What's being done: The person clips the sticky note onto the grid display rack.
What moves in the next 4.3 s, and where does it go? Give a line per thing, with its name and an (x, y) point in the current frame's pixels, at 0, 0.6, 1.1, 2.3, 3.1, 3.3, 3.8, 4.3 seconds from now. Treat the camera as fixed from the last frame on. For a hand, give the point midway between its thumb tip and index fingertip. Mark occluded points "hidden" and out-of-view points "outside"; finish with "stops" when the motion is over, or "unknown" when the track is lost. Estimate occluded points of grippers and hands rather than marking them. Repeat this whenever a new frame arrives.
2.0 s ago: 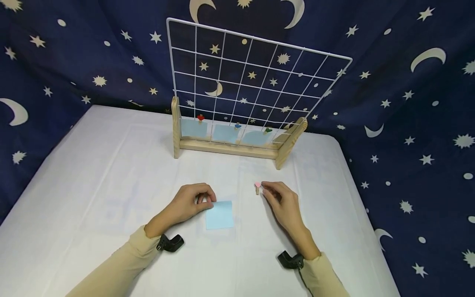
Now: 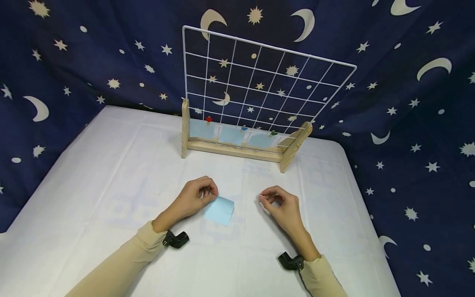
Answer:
light blue sticky note: (220, 210) (221, 197) (226, 170) (226, 136) (225, 123) (225, 118) (224, 115) (224, 113)
small wooden clip with pink heart: (260, 198) (258, 193) (250, 174) (246, 122) (239, 106) (237, 105) (234, 101) (233, 101)
left hand: (224, 196) (224, 183) (226, 163) (224, 124) (223, 110) (223, 106) (222, 102) (221, 101)
right hand: (269, 198) (267, 191) (259, 172) (256, 120) (249, 102) (246, 102) (242, 97) (241, 96)

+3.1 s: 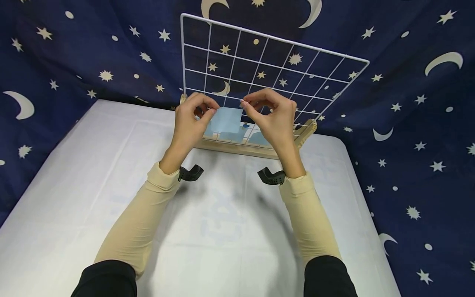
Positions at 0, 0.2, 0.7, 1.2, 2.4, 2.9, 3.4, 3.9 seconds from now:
light blue sticky note: (226, 120) (226, 115) (225, 112) (225, 110) stops
small wooden clip with pink heart: (242, 103) (239, 102) (236, 98) stops
left hand: (224, 107) (224, 103) (223, 99) (223, 97) (222, 93) (215, 99) (227, 123) (221, 142)
right hand: (253, 100) (250, 99) (246, 94) (244, 93) (246, 90) (262, 112) (255, 147) (274, 165)

